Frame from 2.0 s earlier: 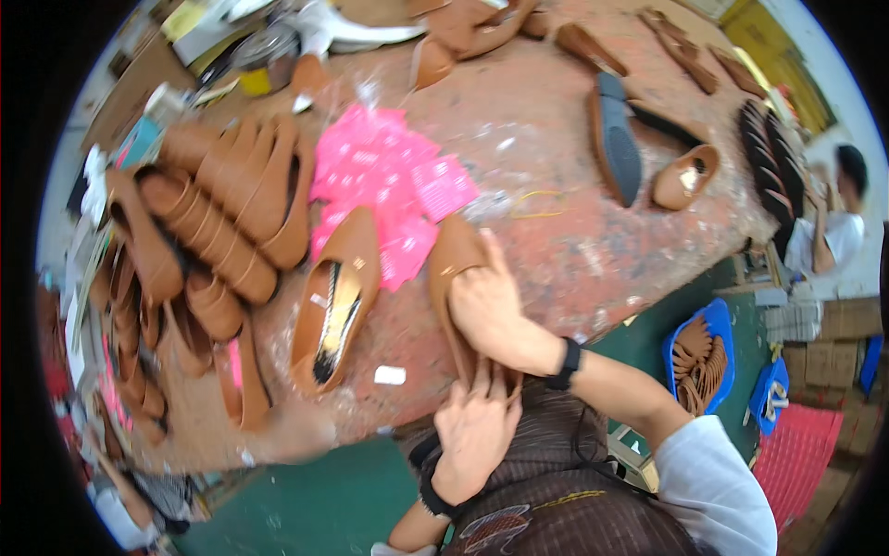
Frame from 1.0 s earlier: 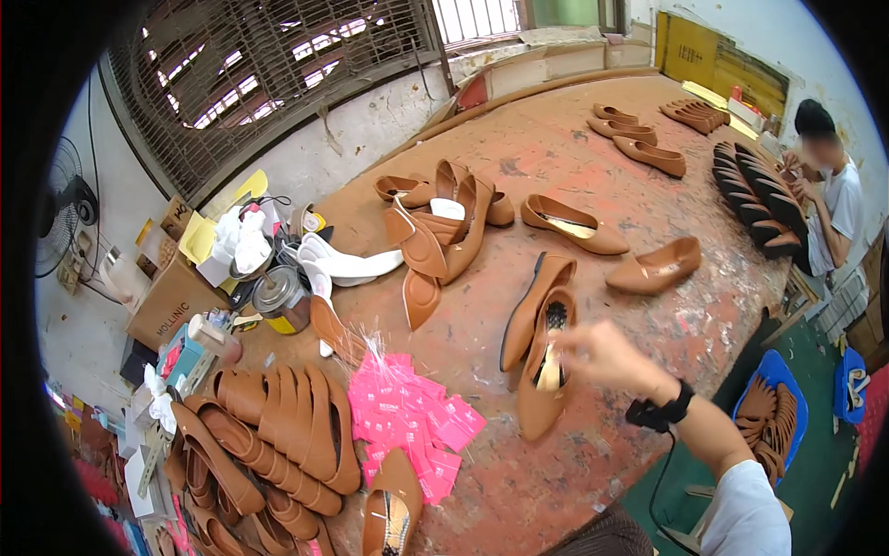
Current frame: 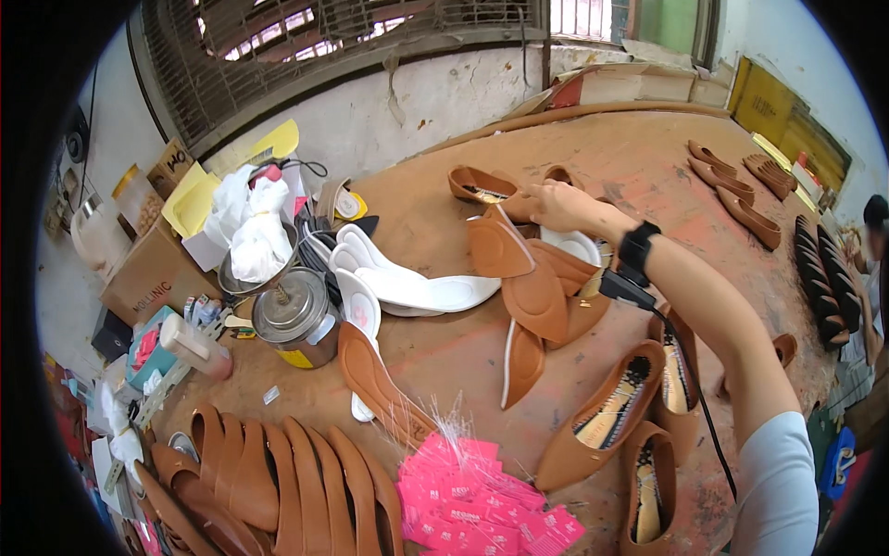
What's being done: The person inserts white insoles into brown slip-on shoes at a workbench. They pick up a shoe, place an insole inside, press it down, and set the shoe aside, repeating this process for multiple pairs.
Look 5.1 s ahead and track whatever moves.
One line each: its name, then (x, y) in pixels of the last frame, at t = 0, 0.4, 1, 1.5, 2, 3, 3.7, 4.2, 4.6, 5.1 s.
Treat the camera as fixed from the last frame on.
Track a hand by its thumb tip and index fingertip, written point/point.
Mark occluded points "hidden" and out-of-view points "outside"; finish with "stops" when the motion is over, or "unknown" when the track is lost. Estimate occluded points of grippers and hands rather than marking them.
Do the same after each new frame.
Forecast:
brown slip-on shoe: (647, 493) (647, 493) (647, 493) (647, 493) (647, 493) outside outside outside outside outside
brown slip-on shoe: (489, 190) (476, 197) (543, 369) (547, 393) stops
white insole with brown top: hidden hidden hidden hidden hidden (665, 469) (776, 434) (742, 545) outside outside
white insole with brown top: hidden hidden hidden hidden hidden hidden (619, 484) (697, 426) stops
left hand: outside outside outside outside outside outside outside/(634, 543) outside outside outside
right hand: (532, 217)/(527, 197) (507, 229)/(513, 205) (620, 405)/(604, 371) outside/(545, 536) (672, 513)/(676, 473) (671, 455)/(669, 433) (805, 425)/(794, 409) (758, 527)/(729, 503) outside outside

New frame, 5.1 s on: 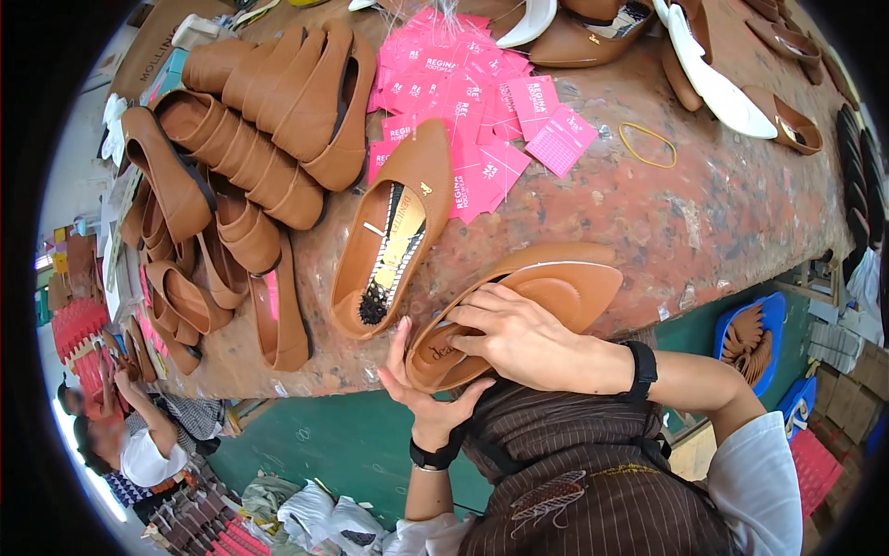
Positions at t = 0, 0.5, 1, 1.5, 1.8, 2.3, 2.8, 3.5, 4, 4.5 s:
brown slip-on shoe: (479, 317) (492, 311) (522, 288) (536, 251) (540, 251) (541, 250) (532, 242) hidden hidden hidden
white insole with brown top: (525, 309) (526, 301) (528, 279) (538, 276) (537, 263) (546, 257) (538, 279) hidden hidden hidden
white insole with brown top: (722, 86) (722, 86) (722, 86) (722, 86) (722, 86) (722, 86) (722, 86) (709, 97) (753, 216) (742, 206)
white insole with brown top: (531, 19) (531, 19) (531, 19) (531, 19) (531, 19) (531, 19) (531, 19) (531, 19) (523, 16) outside
left hand: (497, 378)/(370, 366) (459, 366)/(434, 333) (533, 374)/(502, 342) (571, 373)/(557, 337) (569, 370)/(558, 339) (567, 372)/(556, 355) (569, 368)/(565, 327) (140, 279)/(113, 251) (588, 0)/outside unknown
right hand: (483, 359)/(457, 339) (468, 374)/(435, 357) (535, 232)/(533, 190) (545, 284)/(533, 261) (550, 281)/(541, 246) (539, 279)/(537, 225) (525, 250)/(524, 233) (686, 94)/(704, 80) (747, 170)/(737, 158) (747, 133)/(695, 114)

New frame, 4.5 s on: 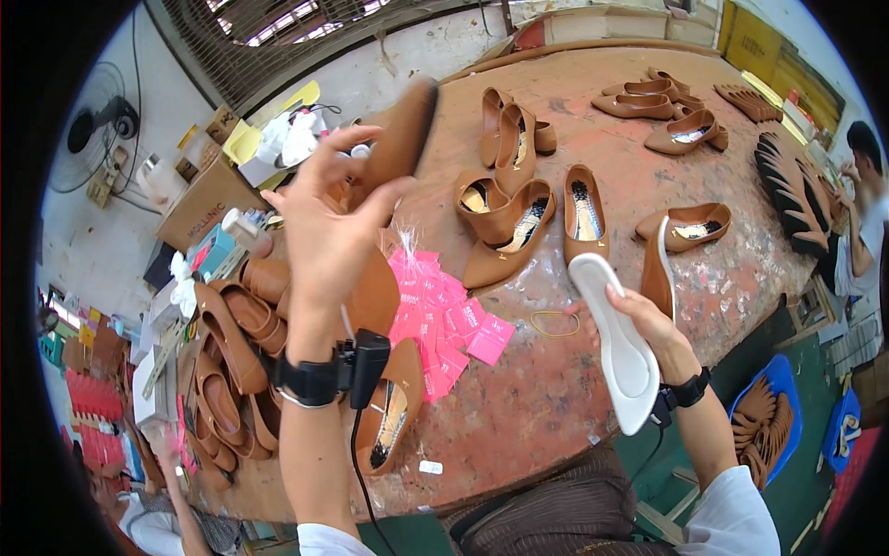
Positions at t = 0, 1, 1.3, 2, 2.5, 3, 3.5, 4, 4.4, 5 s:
brown slip-on shoe: (396, 146) (451, 449) (445, 465) (454, 457) (454, 453) (501, 414) (504, 413) (505, 417) (514, 417) (515, 415)
white insole with brown top: (618, 341) (550, 414) (484, 445) (481, 449) (473, 442) (524, 461) (510, 425) (511, 435) (517, 435) (520, 435)
white insole with brown top: (369, 292) (416, 359) stops
left hand: (407, 189)/(380, 136) (486, 479)/(477, 453) (461, 500)/(377, 475) (453, 503)/(411, 461) (455, 486)/(426, 468) (537, 498)/(532, 480) (544, 491)/(530, 466) (541, 491)/(528, 471) (539, 496)/(531, 476) (542, 495)/(534, 469)
right hand: (608, 284)/(578, 285) (561, 433)/(536, 419) (459, 487)/(437, 476) (452, 498)/(426, 486) (477, 464)/(460, 445) (528, 466)/(521, 455) (519, 437)/(501, 415) (506, 423)/(494, 398) (521, 428)/(511, 386) (513, 409)/(521, 403)

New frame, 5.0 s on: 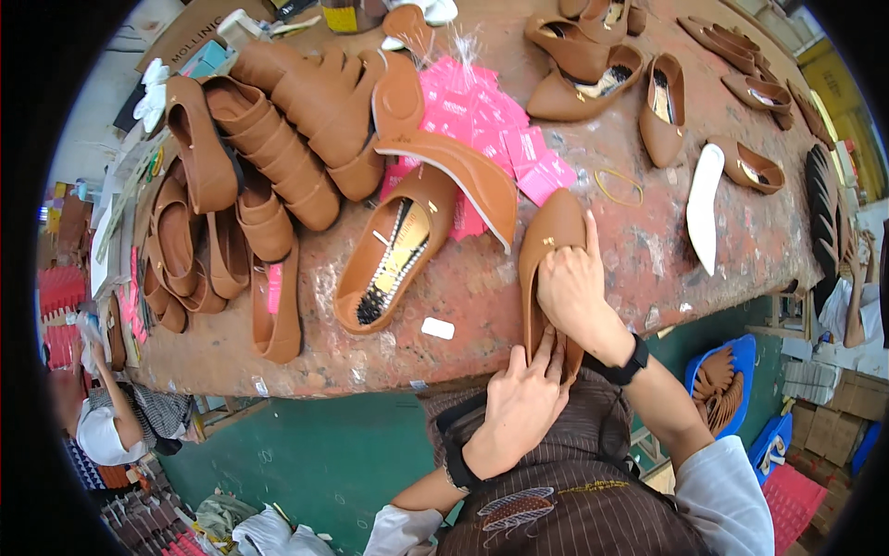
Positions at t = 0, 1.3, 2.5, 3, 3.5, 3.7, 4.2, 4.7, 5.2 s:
brown slip-on shoe: (567, 47) (540, 40) (498, 291) (501, 298) (468, 329) (470, 330) (485, 326) (527, 302) (541, 275)
white insole with brown top: (458, 172) (691, 241) (718, 340) (646, 255) (514, 328) (512, 331) (516, 323) (534, 294) (552, 334)
white insole with brown top: (397, 95) (397, 95) (617, 130) (576, 154) stops
left hand: (560, 386)/(559, 352) (570, 71)/(555, 45) (621, 194)/(639, 170) (464, 368)/(460, 354) (479, 385)/(376, 343) (480, 388)/(372, 346) (439, 361)/(428, 337) (522, 387)/(511, 346) (545, 397)/(545, 382)
right hand: (547, 273)/(554, 269) (695, 204)/(685, 197) (733, 290)/(706, 279) (652, 280)/(651, 223) (459, 374)/(439, 352) (458, 374)/(443, 352) (448, 381)/(430, 366) (545, 238)/(554, 205) (565, 373)/(554, 339)

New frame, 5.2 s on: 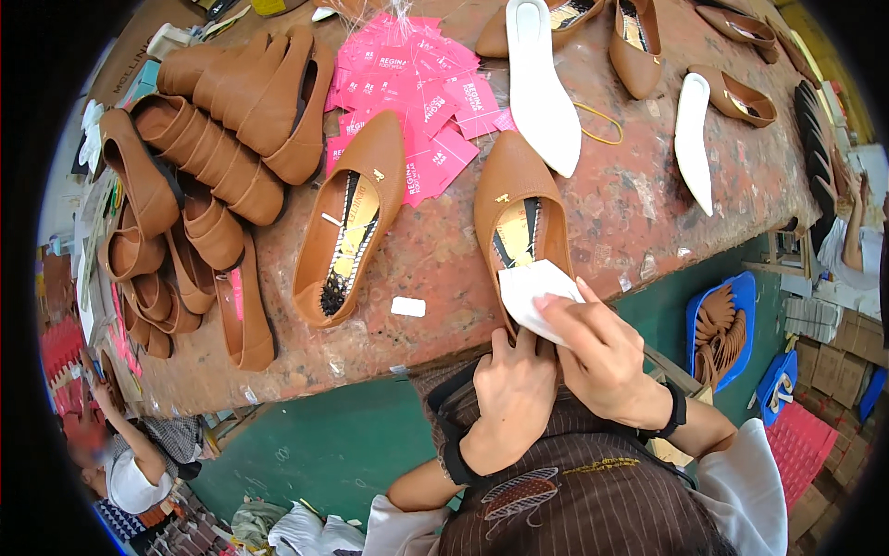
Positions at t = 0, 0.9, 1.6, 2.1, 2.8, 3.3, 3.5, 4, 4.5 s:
brown slip-on shoe: (556, 21) (556, 21) (556, 21) (556, 21) (592, 75) (467, 286) (461, 290) (454, 289) (458, 297)
brown slip-on shoe: (520, 229) (528, 226) (514, 230) (120, 268) hidden hidden hidden hidden hidden
white insole with brown top: (539, 295) (535, 234) (522, 261) hidden hidden hidden hidden hidden hidden
white insole with brown top: (539, 86) (539, 86) (539, 86) (529, 79) (730, 224) (630, 244) (534, 270) (494, 278) (494, 281)
left hand: (540, 365)/(538, 347) (553, 353)/(543, 332) (551, 353)/(544, 313) (173, 348)/(140, 333) (561, 170)/(574, 121) (517, 321)/(470, 258) (454, 353)/(344, 307) (469, 368)/(351, 305) (413, 327)/(403, 307)
right hand: (557, 340)/(539, 305) (541, 275)/(539, 216) (508, 226)/(518, 223) (521, 98)/(548, 80) (734, 215)/(711, 176) (590, 291)/(571, 243) (486, 324)/(464, 303) (447, 333)/(422, 306) (452, 336)/(428, 316)

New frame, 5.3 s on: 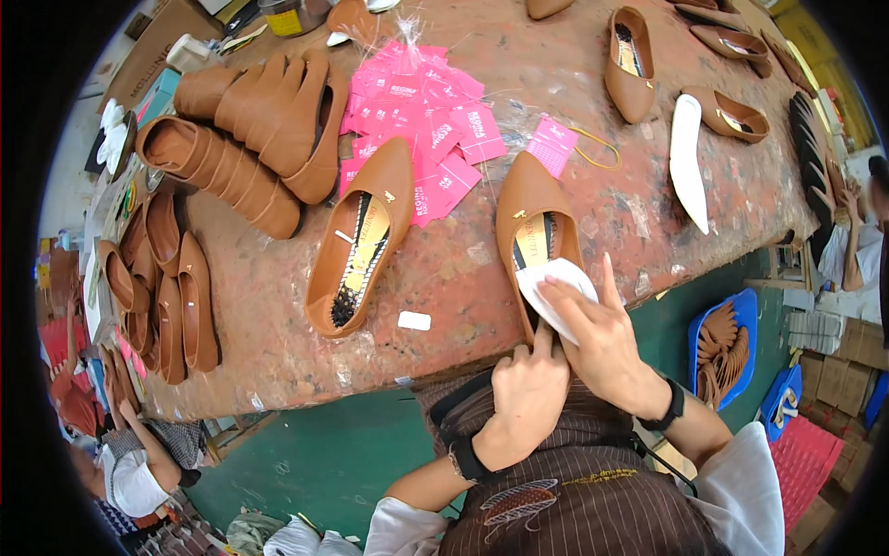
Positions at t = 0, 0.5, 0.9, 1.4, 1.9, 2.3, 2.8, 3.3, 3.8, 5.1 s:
brown slip-on shoe: (629, 64) (629, 64) (629, 64) (629, 64) (629, 64) (629, 64) (629, 64) (653, 155) (483, 318) (476, 321)
white insole with brown top: (688, 161) (688, 161) (688, 161) (688, 161) (688, 161) (688, 161) (670, 165) (725, 245) (577, 282) (506, 305)
white insole with brown top: (553, 292) (543, 273) (544, 278) (549, 251) (548, 275) (535, 281) hidden hidden hidden hidden
left hand: (559, 372)/(548, 348) (569, 360)/(556, 328) (569, 361)/(557, 329) (563, 369)/(555, 324) (566, 367)/(556, 336) (556, 370)/(560, 343) (261, 173)/(267, 97) (669, 257)/(654, 193) (479, 369)/(411, 336) (430, 372)/(421, 362)
right hand: (562, 323)/(553, 295) (540, 254)/(529, 216) (534, 246)/(533, 228) (562, 313)/(551, 256) (535, 249)/(537, 219) (532, 266)/(528, 252) (667, 180)/(693, 161) (724, 242)/(722, 209) (550, 324)/(525, 306) (459, 379)/(435, 365)

